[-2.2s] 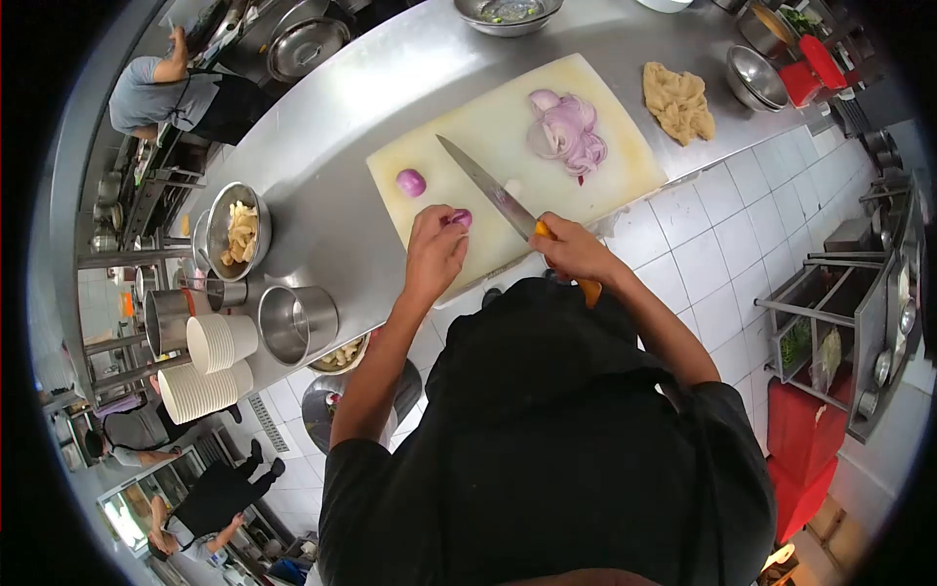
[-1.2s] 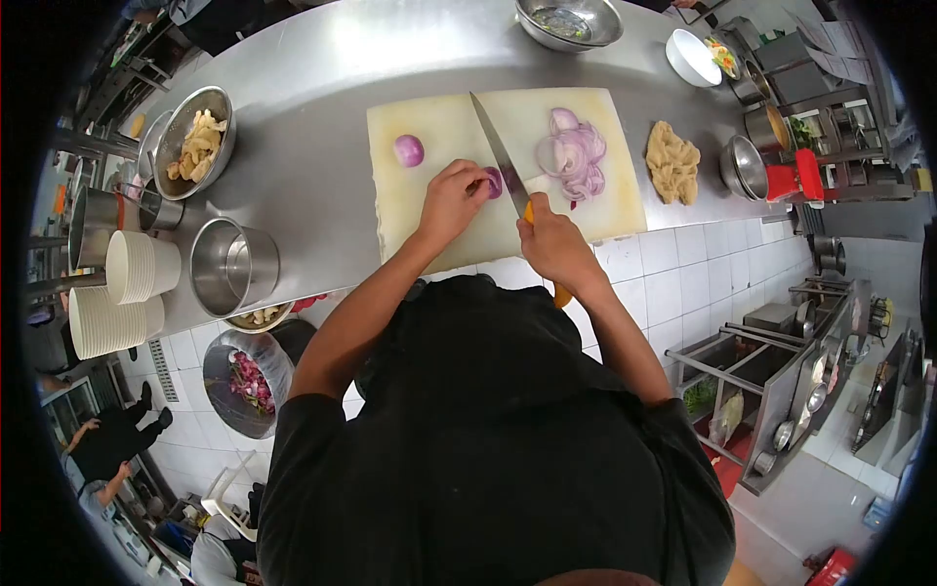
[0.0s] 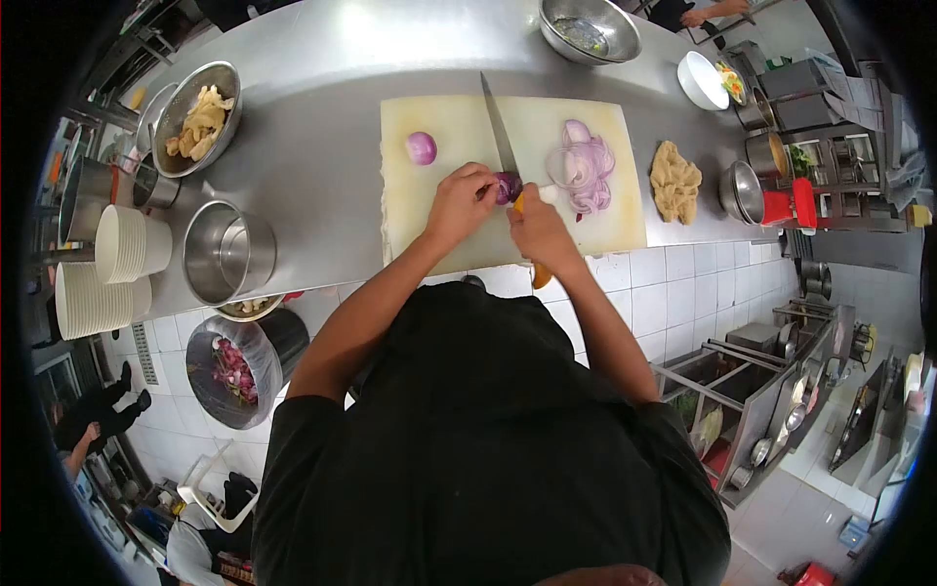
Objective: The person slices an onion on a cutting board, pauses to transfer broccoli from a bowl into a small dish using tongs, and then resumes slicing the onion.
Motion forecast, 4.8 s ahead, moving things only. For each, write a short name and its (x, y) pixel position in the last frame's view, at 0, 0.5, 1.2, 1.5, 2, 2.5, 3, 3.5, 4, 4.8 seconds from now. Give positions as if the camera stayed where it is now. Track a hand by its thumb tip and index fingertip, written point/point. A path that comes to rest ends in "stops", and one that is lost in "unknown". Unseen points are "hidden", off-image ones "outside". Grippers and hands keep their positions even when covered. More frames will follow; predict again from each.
chef's knife with orange handle: (509, 166) (510, 175) (512, 169) (531, 174) (533, 196) (511, 175) (516, 178) (512, 172) (519, 182) (515, 191)
right hand: (513, 208)/(527, 199) (512, 217)/(526, 208) (518, 213)/(533, 201) (534, 218)/(549, 199) (533, 235)/(546, 228) (512, 214)/(527, 205) (520, 216)/(534, 207) (513, 222)/(525, 214) (523, 224)/(534, 216) (517, 233)/(528, 222)

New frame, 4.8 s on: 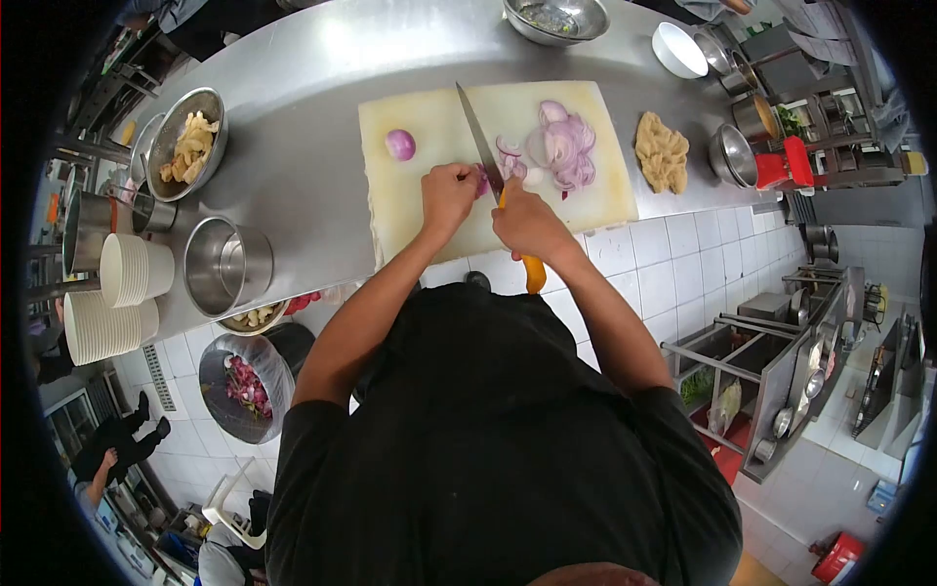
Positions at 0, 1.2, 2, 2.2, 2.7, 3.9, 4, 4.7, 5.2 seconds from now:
chef's knife with orange handle: (492, 173) (494, 180) (491, 178) (490, 177) (484, 167) (506, 160) (500, 161) (498, 163) (491, 155)
peeled red onion half: (400, 144) (400, 144) (400, 144) (400, 144) (400, 144) (474, 169) stops
left hand: (476, 173)/(476, 177) (476, 174)/(475, 178) (476, 173)/(477, 176) (475, 173)/(476, 177) (474, 174)/(475, 178) (474, 176)/(471, 155) stops
right hand: (498, 213)/(509, 202) (502, 219)/(513, 211) (499, 217)/(508, 210) (498, 217)/(507, 209) (487, 213)/(497, 201) (517, 194)/(525, 178) (511, 197)/(519, 182) (503, 198)/(519, 194) (496, 193)/(512, 190)

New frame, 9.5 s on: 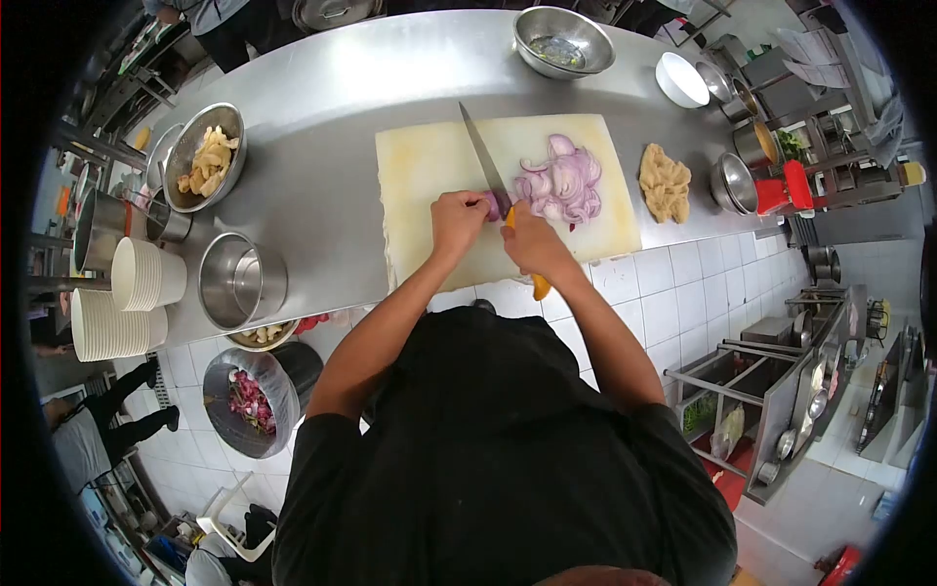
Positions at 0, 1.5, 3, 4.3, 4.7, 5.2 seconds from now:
chef's knife with orange handle: (496, 188) (498, 196) (500, 200) (498, 197) (536, 190) (504, 198)
left hand: (485, 200)/(484, 200) (486, 200)/(485, 201) (487, 199)/(489, 204) (472, 197)/(468, 192) (450, 259)/(445, 256) (411, 352)/(407, 351)
right hand: (508, 229)/(519, 220) (506, 237)/(516, 228) (517, 241)/(519, 230) (511, 235)/(521, 220) (543, 225)/(551, 213) (512, 228)/(512, 228)

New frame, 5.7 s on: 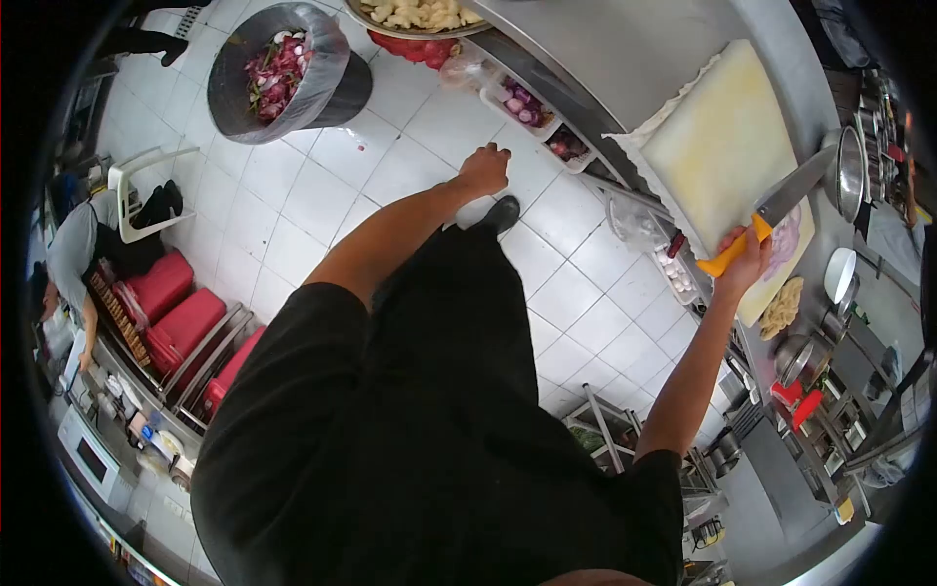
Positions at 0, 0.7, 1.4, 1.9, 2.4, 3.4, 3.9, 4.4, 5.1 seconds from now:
chef's knife with orange handle: (776, 208) (777, 230) (779, 230) (779, 231) (779, 229) (779, 219) (770, 201) (769, 182) (764, 196)
whole unpeeled red onion: hidden hidden hidden hidden hidden (516, 139) (698, 190) (738, 158) (739, 159)
left hand: (501, 179)/(504, 156) (536, 117)/(535, 100) (543, 112)/(538, 95) (542, 114)/(535, 99) (538, 116)/(529, 101) (525, 146)/(513, 142) (710, 235)/(736, 193) (719, 173)/(767, 169) outside
right hand: (753, 227)/(754, 222) (757, 239)/(757, 229) (755, 244)/(762, 234) (754, 245)/(761, 235) (758, 244)/(764, 233) (760, 245)/(765, 236) (756, 237)/(758, 228) (749, 230)/(767, 223) unknown

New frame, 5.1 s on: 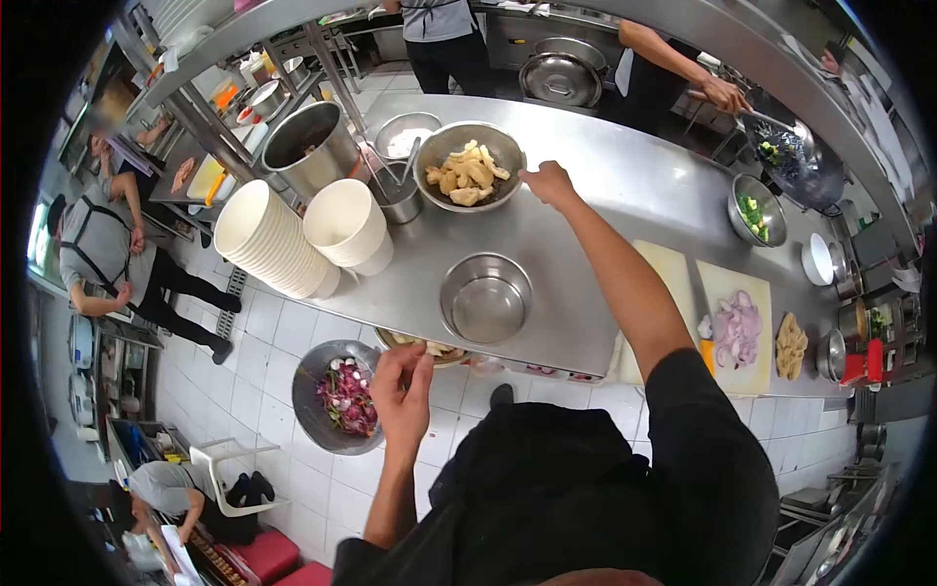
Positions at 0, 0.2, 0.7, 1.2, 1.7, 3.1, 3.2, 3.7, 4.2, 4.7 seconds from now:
perforated steel colander: (468, 166) (466, 168) (533, 154) (814, 353) (878, 357) (888, 355) (891, 355) (887, 357) (865, 381) (864, 342)
small steel bowl: (833, 356) (833, 356) (833, 356) (833, 356) (833, 356) (844, 357) (848, 357) (840, 288) (800, 226) (832, 251)
pale yellow food pieces: (467, 173) (464, 173) (536, 161) (811, 351) (876, 356) (849, 362) (852, 362) (841, 294) (800, 228) (832, 252)
left hand: (427, 359)/(423, 349) (391, 379)/(388, 371) (437, 304)/(434, 291) (660, 342)/(662, 331) (785, 358)/(783, 348) (838, 341)/(834, 337) (841, 340)/(838, 337) (825, 285)/(820, 282) (792, 240)/(781, 232) (822, 289)/(818, 287)
right hand: (528, 171)/(537, 179) (504, 167)/(511, 175) (580, 170)/(578, 178) (822, 391)/(820, 388) (877, 381)/(875, 380) (880, 378)/(883, 379) (883, 378)/(885, 378) (876, 392)/(875, 392) (859, 418)/(859, 419) (862, 376)/(862, 379)

